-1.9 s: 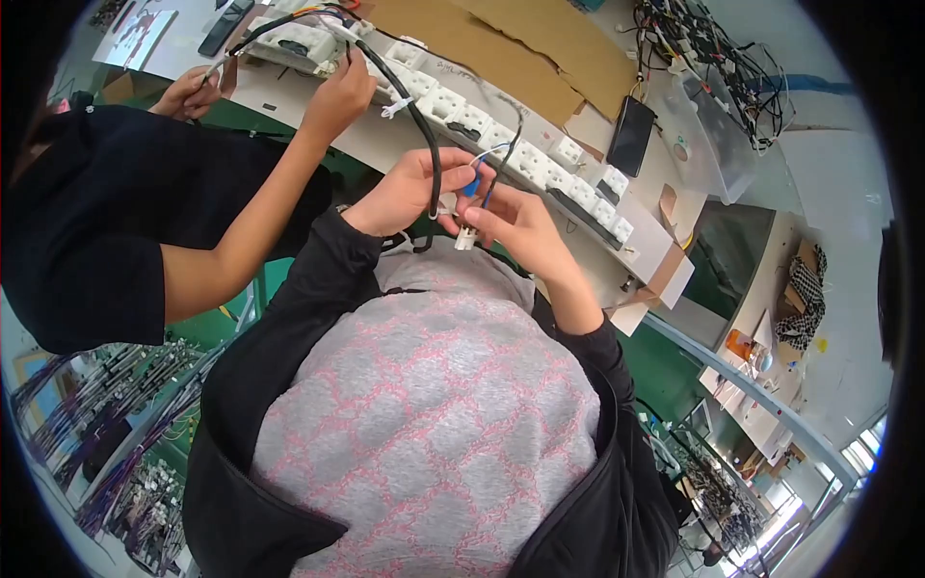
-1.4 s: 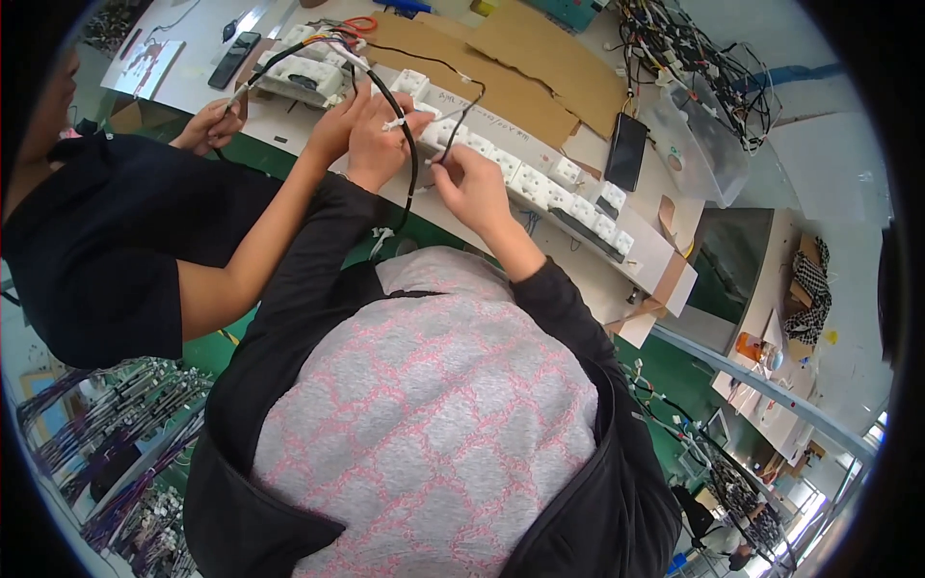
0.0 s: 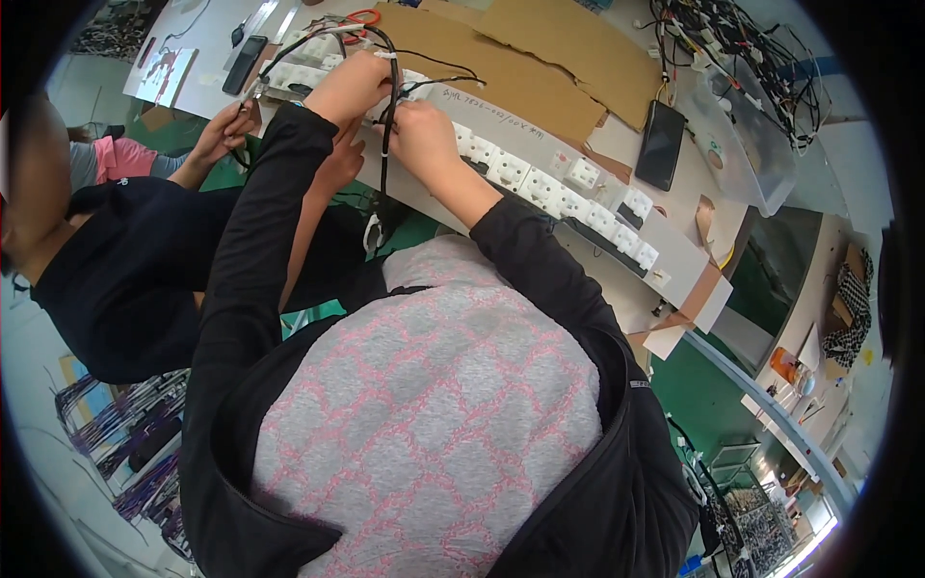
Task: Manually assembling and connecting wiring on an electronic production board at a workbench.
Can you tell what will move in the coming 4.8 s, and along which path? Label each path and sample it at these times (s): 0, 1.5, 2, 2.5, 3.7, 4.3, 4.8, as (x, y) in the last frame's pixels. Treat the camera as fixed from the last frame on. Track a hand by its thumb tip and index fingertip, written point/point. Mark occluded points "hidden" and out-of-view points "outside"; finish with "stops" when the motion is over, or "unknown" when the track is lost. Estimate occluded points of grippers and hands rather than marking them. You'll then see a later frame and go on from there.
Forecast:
black and white wiring harness with red tape: (390, 65) (409, 67) (423, 76) (389, 57) (625, 139) (571, 117) (509, 106)
left hand: (384, 83)/(395, 77) (387, 92)/(378, 93) (370, 200)/(362, 190) (300, 94)/(323, 101) (403, 184)/(412, 176) (421, 146)/(420, 138) (434, 122)/(429, 99)
right hand: (387, 129)/(397, 125) (383, 136)/(417, 117) (387, 130)/(417, 116) (413, 132)/(429, 110) (633, 150)/(606, 128) (483, 130)/(486, 116) (460, 141)/(470, 134)

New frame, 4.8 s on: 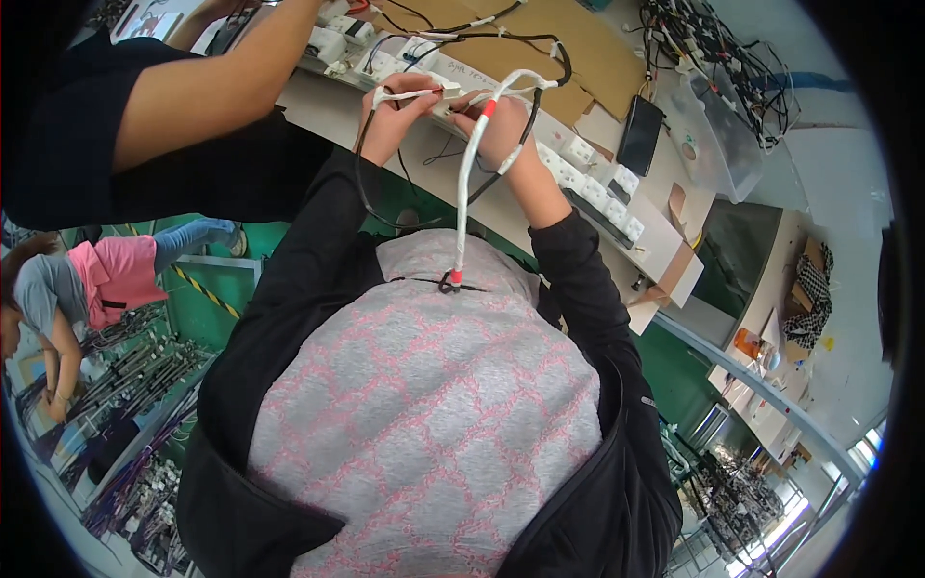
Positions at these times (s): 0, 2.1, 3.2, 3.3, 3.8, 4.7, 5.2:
black and white wiring harness with red tape: (506, 87) (537, 113) (530, 130) (520, 126) (472, 110) (457, 96) (437, 75)
left hand: (429, 95)/(425, 73) (455, 221)/(469, 217) (464, 275)/(479, 273) (477, 241)/(490, 235) (481, 171)/(495, 170) (494, 158)/(493, 152) (490, 155)/(493, 146)
right hand: (453, 117)/(462, 111) (481, 211)/(472, 214) (535, 219)/(543, 212) (536, 203)/(539, 192) (534, 200)/(529, 189) (526, 195)/(526, 190) (531, 183)/(530, 172)

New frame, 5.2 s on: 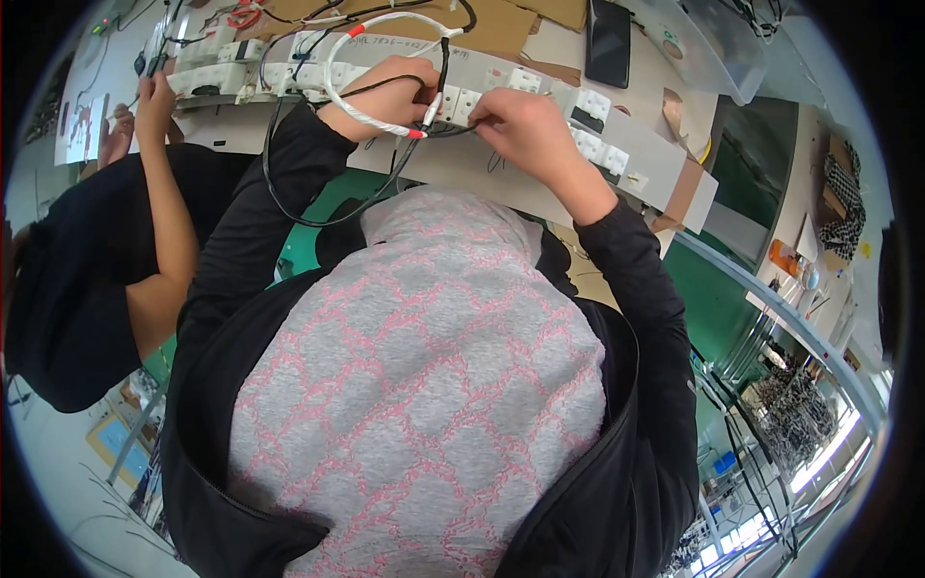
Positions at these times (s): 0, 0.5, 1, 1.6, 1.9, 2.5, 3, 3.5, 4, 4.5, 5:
black and white wiring harness with red tape: (347, 51) (382, 56) (381, 84) (387, 79) (352, 85) (349, 83) (338, 98) (348, 90) (354, 77) (363, 60) (406, 47)
left hand: (432, 108)/(433, 98) (435, 114)/(425, 97) (441, 153)/(474, 158) (454, 190)/(476, 193) (469, 226)/(464, 223) (466, 139)/(467, 130) (451, 136)/(455, 128) (450, 113)/(449, 109) (458, 109)/(457, 105) (475, 87)/(473, 75) (508, 248)/(524, 245)
right hand: (485, 124)/(479, 114) (485, 110)/(503, 86) (584, 107)/(593, 147) (558, 6)/(560, 38) (553, 50)/(498, 62) (479, 155)/(487, 142) (463, 146)/(472, 136) (474, 100)/(476, 90) (481, 90)/(480, 82) (486, 88)/(491, 77) (511, 77)/(525, 77)

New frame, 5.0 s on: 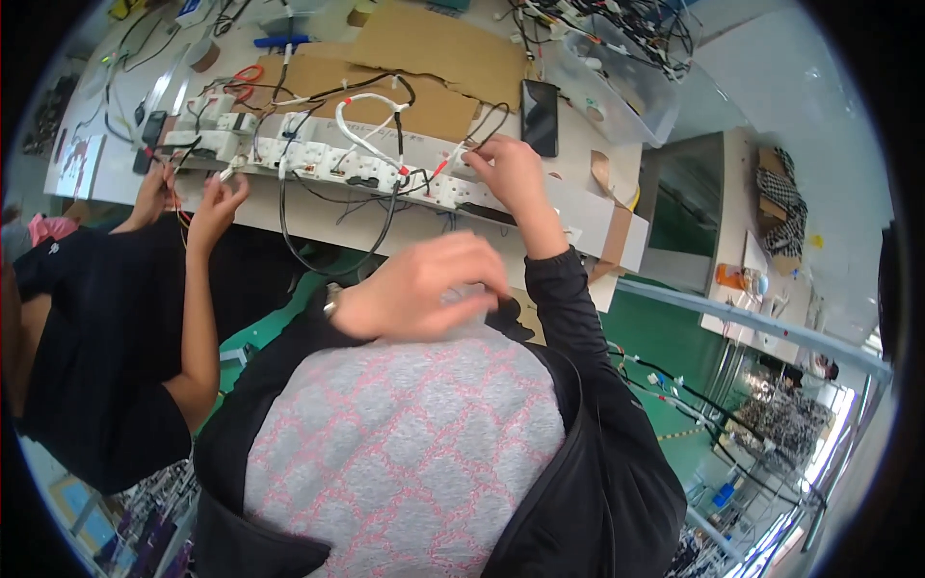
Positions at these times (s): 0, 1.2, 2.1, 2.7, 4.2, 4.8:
black and white wiring harness with red tape: (379, 130) (383, 112) (338, 120) (350, 124) (354, 123) (359, 108)
left hand: (482, 296)/(496, 291) outside (444, 439)/(436, 409) (462, 407)/(463, 384) (468, 178)/(462, 156) (470, 146)/(465, 145)
right hand: (469, 157)/(480, 156) (467, 149)/(482, 148) (453, 146)/(463, 138) (458, 148)/(470, 143) (462, 152)/(472, 145) (471, 154)/(480, 146)

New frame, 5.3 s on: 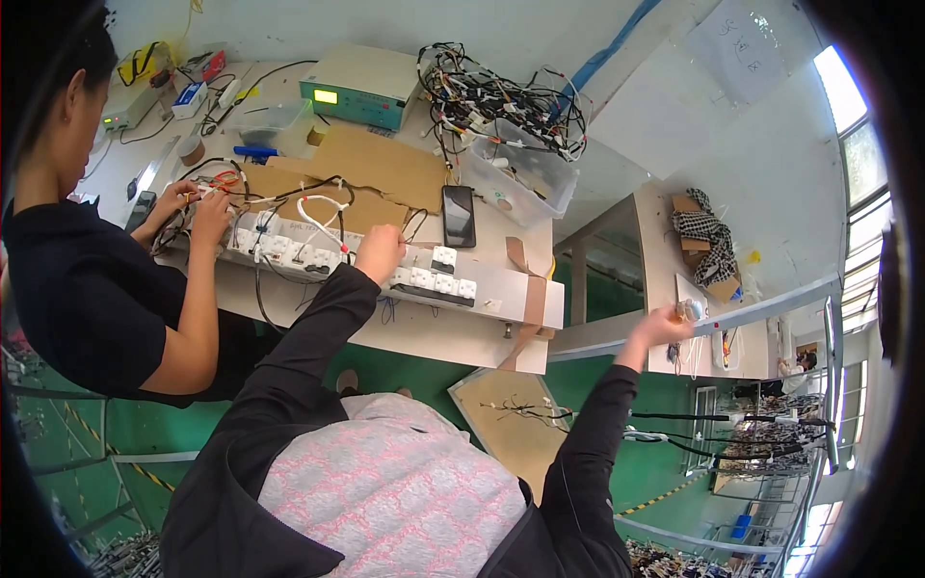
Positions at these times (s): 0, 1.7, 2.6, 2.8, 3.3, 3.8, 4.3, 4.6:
black and white wiring harness with red tape: (321, 217) (334, 221) (339, 225) (335, 224) (334, 233) (344, 235) (333, 236) (327, 236)
left hand: (401, 245)/(400, 245) (433, 250)/(432, 232) (430, 250)/(420, 244) (438, 249)/(429, 244) (428, 252)/(425, 247) (427, 259)/(427, 251) (410, 257)/(408, 251) (406, 254)/(407, 246)
right hand: (672, 297)/(688, 307) (361, 267)/(367, 256) (376, 281)/(372, 266) (364, 274)/(348, 261) (337, 298)/(290, 267) (403, 256)/(409, 236) (418, 249)/(425, 253) (409, 249)/(416, 250)

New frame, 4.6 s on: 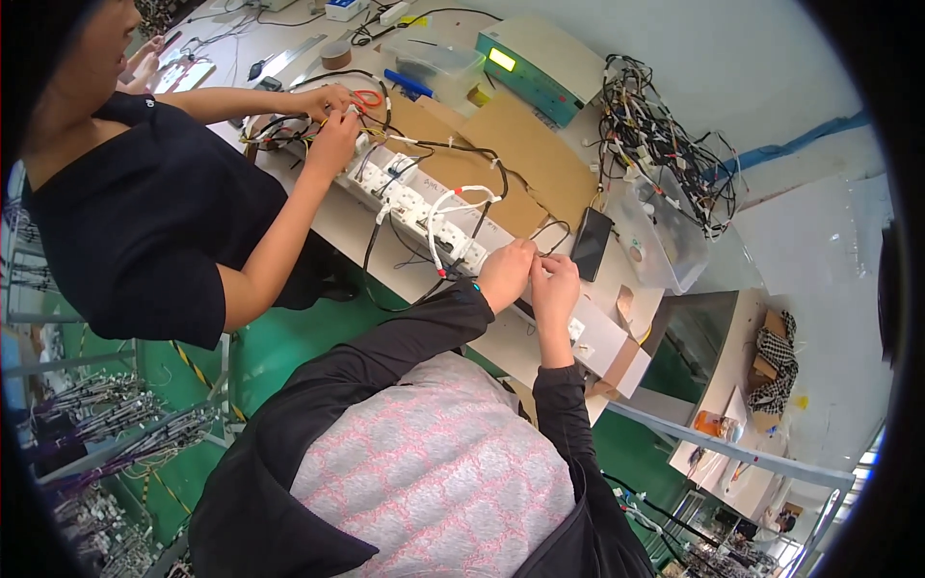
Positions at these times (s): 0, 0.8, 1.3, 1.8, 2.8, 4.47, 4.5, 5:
left hand: (527, 262)/(531, 254) (357, 237)/(362, 237) (375, 187)/(377, 202) (352, 174)/(372, 188) (475, 263)/(479, 221) (522, 267)/(516, 264) stops

